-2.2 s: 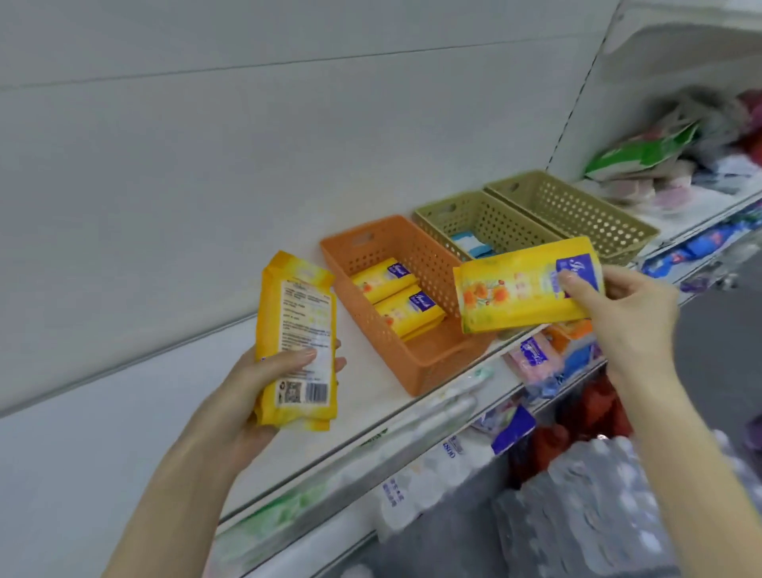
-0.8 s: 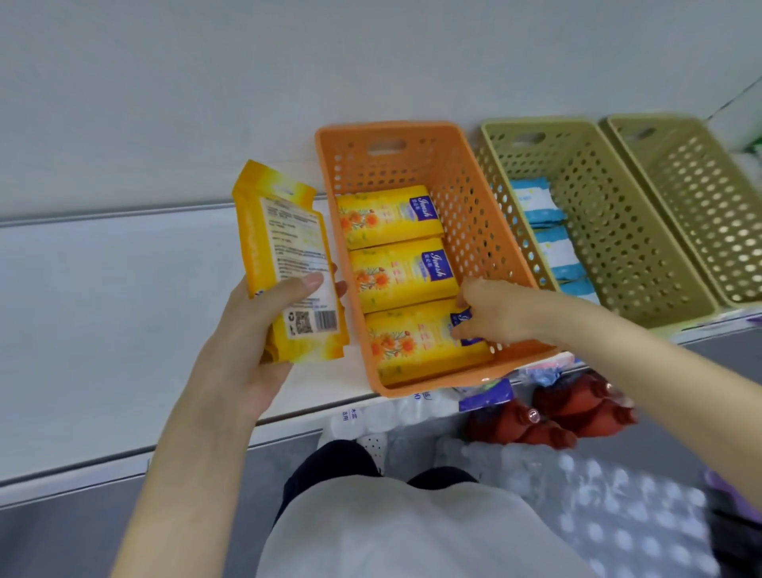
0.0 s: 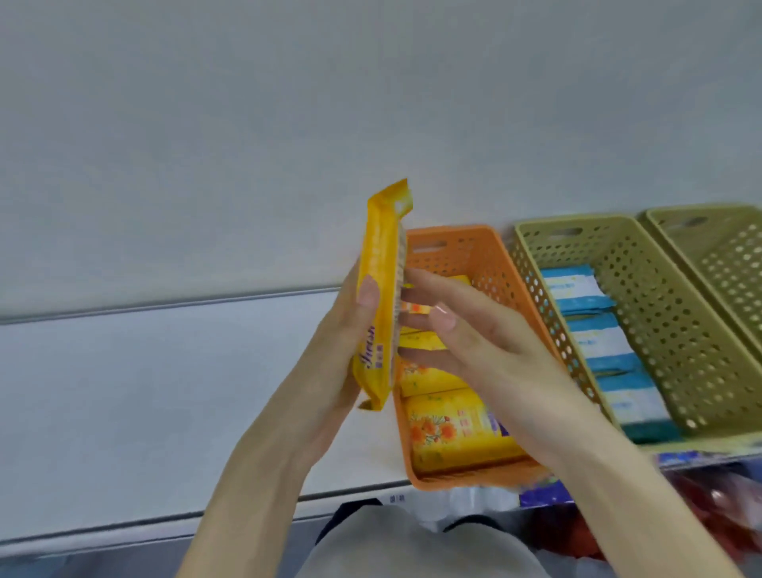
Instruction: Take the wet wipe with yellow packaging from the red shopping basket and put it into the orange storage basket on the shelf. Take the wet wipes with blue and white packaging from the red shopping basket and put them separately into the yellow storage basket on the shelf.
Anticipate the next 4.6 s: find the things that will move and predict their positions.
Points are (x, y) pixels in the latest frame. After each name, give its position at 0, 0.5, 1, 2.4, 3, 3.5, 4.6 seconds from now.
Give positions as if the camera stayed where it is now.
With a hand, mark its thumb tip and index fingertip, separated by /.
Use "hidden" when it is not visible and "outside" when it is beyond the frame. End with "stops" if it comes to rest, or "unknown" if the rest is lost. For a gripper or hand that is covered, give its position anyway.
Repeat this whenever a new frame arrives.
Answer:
yellow wet wipe pack: (382, 296) (475, 299) (453, 326) (428, 297) (421, 300) (438, 302) (438, 302)
left hand: (402, 275)/(414, 252) (454, 325)/(446, 293) (428, 310)/(411, 274) (405, 329)/(405, 307) (384, 330)/(382, 319) outside outside
right hand: (412, 303)/(394, 271) (503, 286)/(481, 260) (501, 306)/(494, 303) (443, 297)/(465, 268) (438, 289)/(444, 262) (179, 568)/(154, 494) outside

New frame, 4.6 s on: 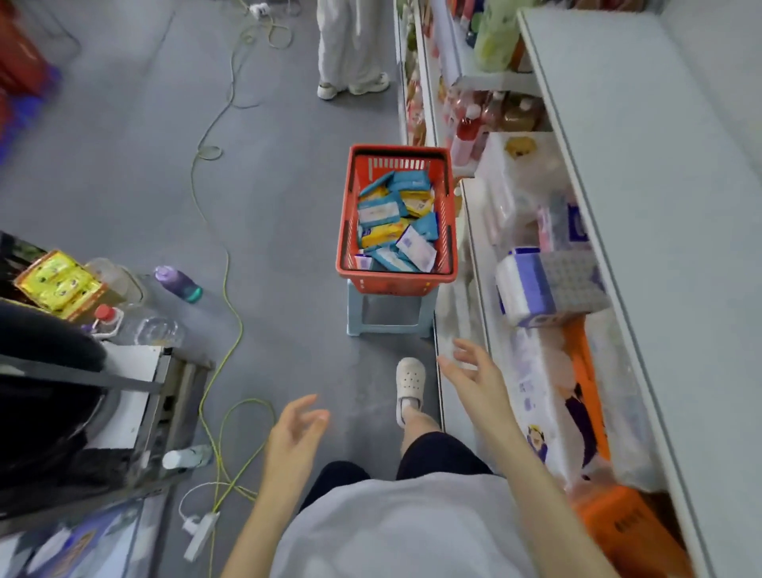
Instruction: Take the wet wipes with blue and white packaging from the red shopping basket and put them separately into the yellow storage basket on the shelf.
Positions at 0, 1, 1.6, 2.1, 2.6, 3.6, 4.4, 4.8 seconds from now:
white and dark blue alcohol wipe pack: (417, 248) (411, 241) (418, 227) (431, 133) (509, 113) hidden hidden hidden
teal and white wet wipe pack: (392, 259) (393, 250) (379, 218) (401, 131) (476, 91) hidden hidden hidden
left hand: (329, 419)/(326, 403) (385, 248)/(381, 256) (374, 216)/(378, 213) (395, 115)/(404, 127) (516, 83)/(517, 108) unknown
right hand: (442, 358)/(451, 337) (402, 246)/(416, 229) (415, 210)/(417, 212) (434, 122)/(427, 117) (530, 104)/(543, 92) unknown

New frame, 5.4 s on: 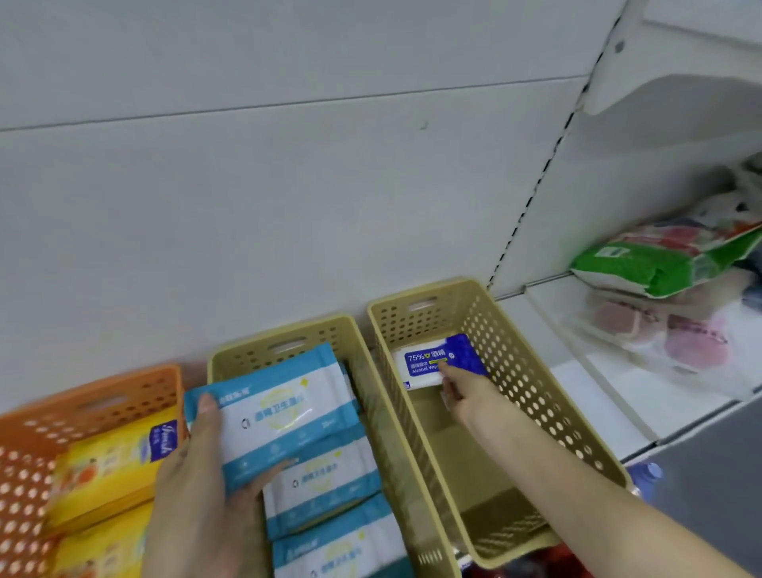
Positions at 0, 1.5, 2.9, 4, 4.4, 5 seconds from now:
teal and white wet wipe pack: (274, 414) (267, 428) (305, 446) (309, 480) (309, 482) outside
left hand: (250, 315)/(255, 388) (210, 396)/(255, 393) (218, 428)/(167, 393) (220, 427)/(169, 393) (220, 428)/(170, 393) outside
right hand: (434, 363)/(439, 364) (304, 421)/(297, 411) (317, 463)/(331, 455) (336, 496)/(341, 493) (330, 485)/(333, 495) outside/(161, 529)

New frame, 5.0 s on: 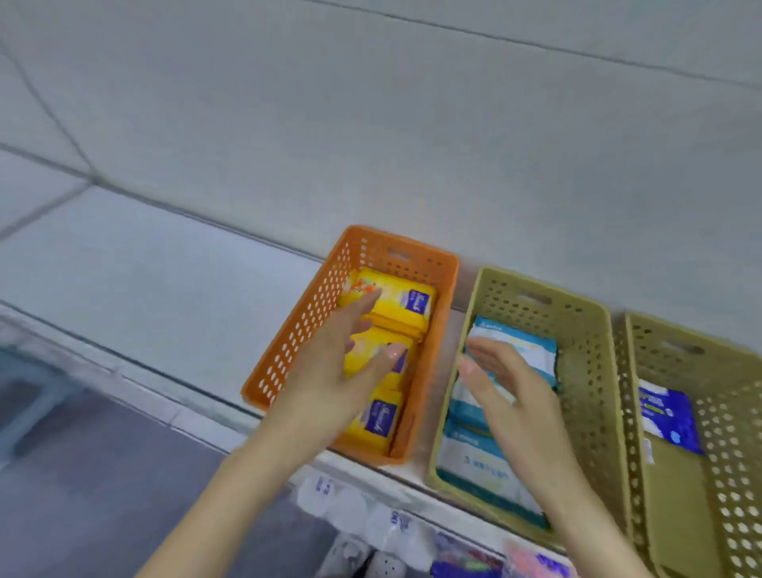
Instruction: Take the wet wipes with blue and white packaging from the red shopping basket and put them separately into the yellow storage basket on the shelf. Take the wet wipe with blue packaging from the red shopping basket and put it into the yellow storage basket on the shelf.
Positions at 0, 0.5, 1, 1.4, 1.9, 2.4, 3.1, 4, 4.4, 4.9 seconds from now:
left hand: (409, 344)/(387, 286) outside outside outside outside outside outside outside outside outside
right hand: (461, 363)/(456, 341) outside outside outside outside outside outside outside outside outside

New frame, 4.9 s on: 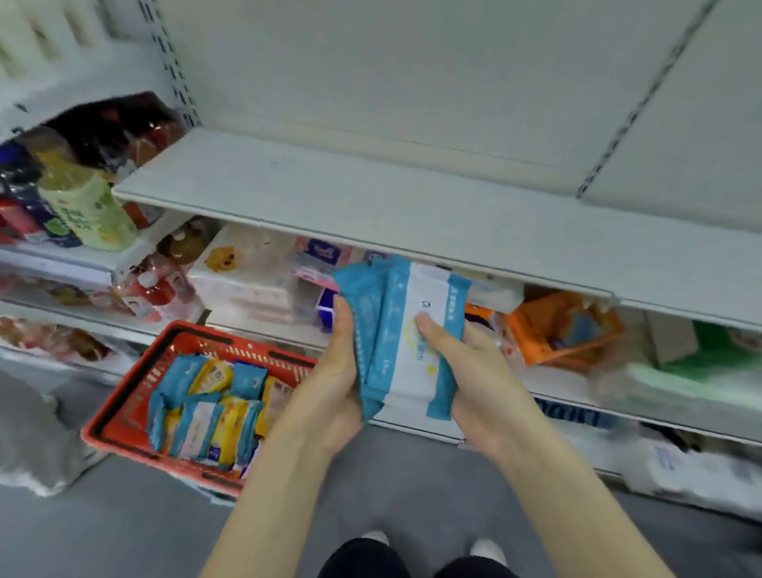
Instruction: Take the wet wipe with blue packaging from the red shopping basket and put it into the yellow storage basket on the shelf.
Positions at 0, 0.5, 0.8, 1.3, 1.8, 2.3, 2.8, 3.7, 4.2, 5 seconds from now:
teal and white wet wipe pack: (417, 337) outside outside outside outside outside outside outside outside outside
teal and white wet wipe pack: (364, 328) (748, 442) outside outside outside outside outside outside outside outside
left hand: (346, 300)/(412, 297) outside outside outside outside outside outside outside outside outside
right hand: (413, 323)/(398, 311) outside outside outside outside outside outside outside outside outside

